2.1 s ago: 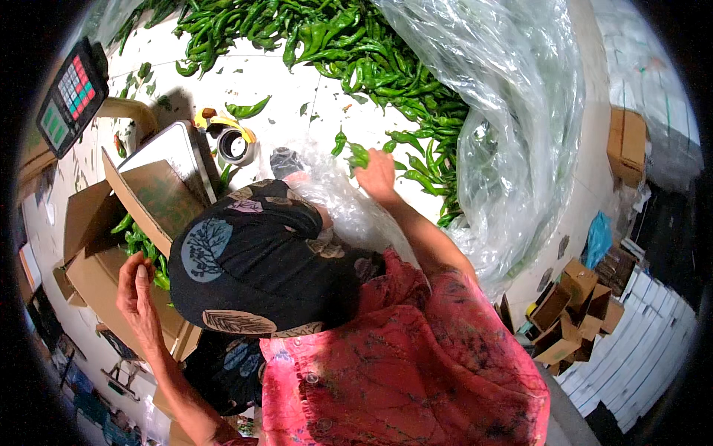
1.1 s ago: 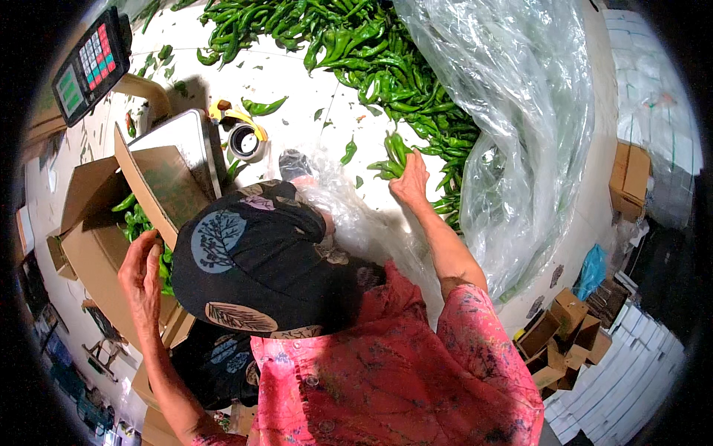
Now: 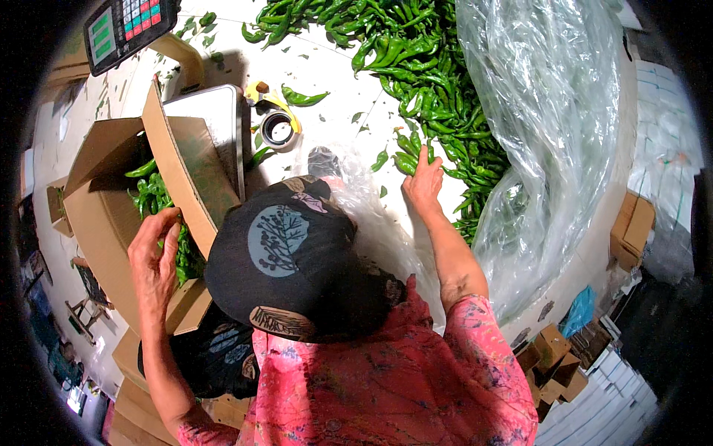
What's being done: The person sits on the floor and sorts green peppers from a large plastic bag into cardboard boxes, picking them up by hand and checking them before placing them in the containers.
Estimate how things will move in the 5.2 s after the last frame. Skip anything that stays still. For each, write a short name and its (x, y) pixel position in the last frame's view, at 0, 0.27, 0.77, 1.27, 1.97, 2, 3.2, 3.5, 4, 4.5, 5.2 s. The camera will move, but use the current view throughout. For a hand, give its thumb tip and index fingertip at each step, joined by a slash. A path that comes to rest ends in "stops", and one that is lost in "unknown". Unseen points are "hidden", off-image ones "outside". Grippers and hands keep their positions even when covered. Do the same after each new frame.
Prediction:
bunch of green peppers: (409, 155) (419, 147) (448, 94) outside (130, 164) (132, 156) (140, 194) (109, 239) (105, 262) (119, 249) (128, 260)
left hand: (174, 228)/(173, 216) (174, 229)/(174, 217) (112, 274)/(116, 257) (120, 346)/(118, 333) (185, 355)/(187, 345) (195, 350)/(198, 342) (200, 343)/(197, 335) (126, 400)/(114, 377) (52, 276)/(56, 260) (72, 270)/(75, 249) (101, 258)/(98, 234)
right hand: (414, 178)/(426, 149) (416, 169)/(430, 142) (436, 127)/(425, 129) outside (128, 187)/(137, 164) (133, 180)/(143, 157) (144, 217)/(148, 198) (121, 275)/(120, 251) (123, 286)/(114, 242) (148, 253)/(152, 226) (164, 328)/(152, 305)

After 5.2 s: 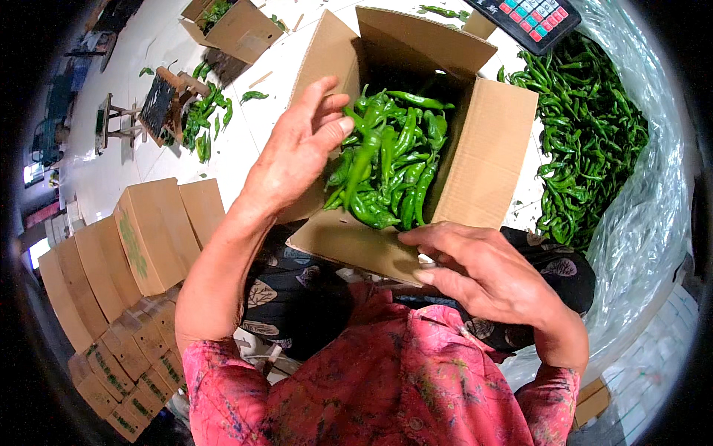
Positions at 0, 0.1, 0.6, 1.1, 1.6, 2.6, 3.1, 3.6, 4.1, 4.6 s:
large clear plastic bag: (651, 206) (651, 206) (651, 206) (627, 317) (628, 312) (604, 324) stops
single green pepper: hidden hidden hidden hidden hidden hidden hidden (576, 245) (291, 189) hidden
left hand: (352, 118)/(337, 86) (374, 136)/(369, 87) (407, 207)/(411, 181) (406, 169)/(402, 143) (405, 177)/(402, 150) (415, 189)/(411, 160) (417, 186)/(414, 158) (549, 242)/(553, 199) (298, 178)/(315, 170) (180, 131)/(183, 121)
right hand: (432, 275)/(417, 239) (469, 282)/(455, 239) (551, 257)/(555, 254) (593, 332)/(600, 339) (552, 323)/(558, 322) (553, 330)/(564, 325) (521, 297)/(531, 293) (565, 260)/(567, 250) (567, 249)/(566, 236) (514, 307)/(519, 308)

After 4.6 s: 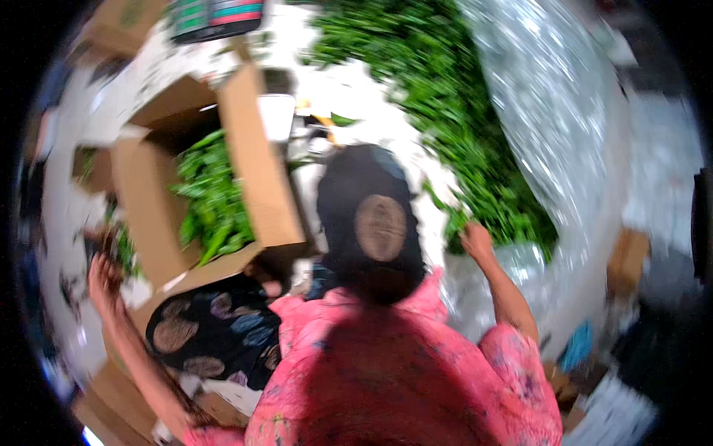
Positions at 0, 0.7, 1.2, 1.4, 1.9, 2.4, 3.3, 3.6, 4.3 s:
bunch of green peppers: hidden (454, 226) (448, 220) (454, 221) (419, 191) (417, 192) (154, 82) (149, 186) (149, 181)
left hand: (95, 262)/(96, 254) (205, 176)/(204, 158) (231, 191)/(228, 181) (225, 199)/(223, 188) (235, 193)/(235, 183) (246, 202)/(245, 192) (118, 85)/(167, 49) (107, 199)/(108, 171) (105, 179)/(104, 153)
right hand: (460, 234)/(467, 232) (450, 246)/(470, 231) (449, 234)/(460, 226) (454, 236)/(463, 234) (414, 200)/(434, 202) (417, 201)/(430, 201) (183, 148)/(182, 58) (159, 131)/(166, 115) (209, 81)/(218, 77)

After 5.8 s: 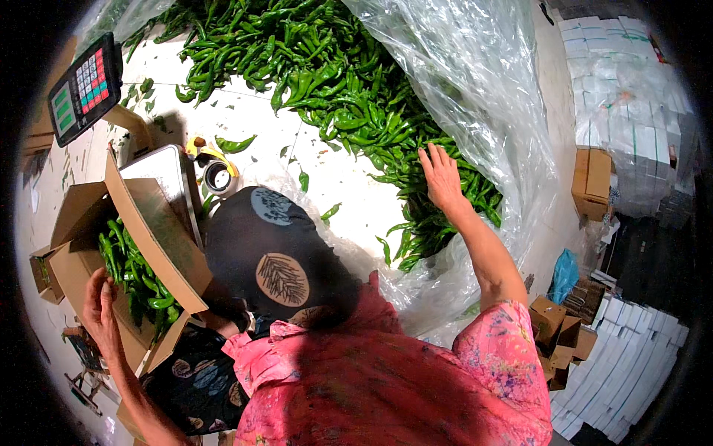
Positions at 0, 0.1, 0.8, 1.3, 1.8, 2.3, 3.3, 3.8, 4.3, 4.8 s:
bunch of green peppers: hidden hidden hidden (422, 157) (379, 93) (85, 247) (89, 306) (99, 303) hidden hidden
left hand: (102, 286)/(99, 271) (108, 286)/(105, 271) (130, 292)/(125, 276) (136, 289)/(132, 272) (126, 281)/(125, 264) (83, 322)/(74, 259) (70, 341)/(58, 323) (79, 320)/(65, 297) (126, 306)/(119, 287) (115, 286)/(108, 272)
right hand: (434, 178)/(423, 150) (438, 166)/(426, 142) (431, 163)/(429, 159) (422, 172)/(419, 167) (378, 106)/(374, 83) (83, 270)/(75, 224) (105, 273)/(101, 246) (81, 251)/(88, 224) (341, 179)/(341, 181) (395, 188)/(401, 171)

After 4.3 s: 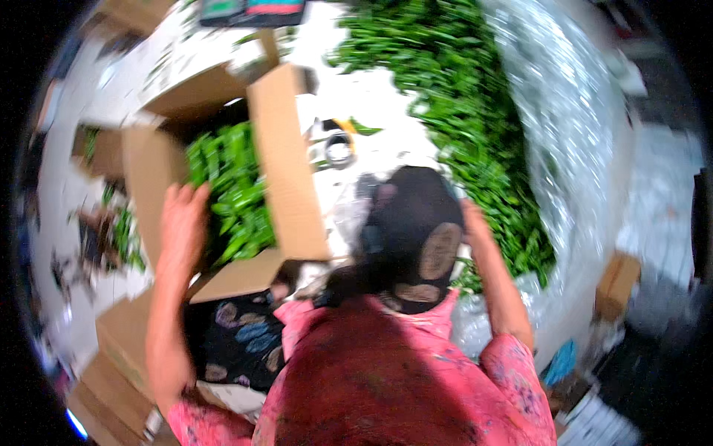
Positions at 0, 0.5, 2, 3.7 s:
bunch of green peppers: hidden (491, 218) (481, 218) (215, 152)
left hand: (199, 215)/(204, 192) (209, 188)/(205, 170) (243, 190)/(243, 171) (134, 204)/(130, 176)
right hand: (453, 203)/(451, 204) (479, 228)/(490, 217) (481, 207)/(477, 195) (241, 139)/(246, 122)

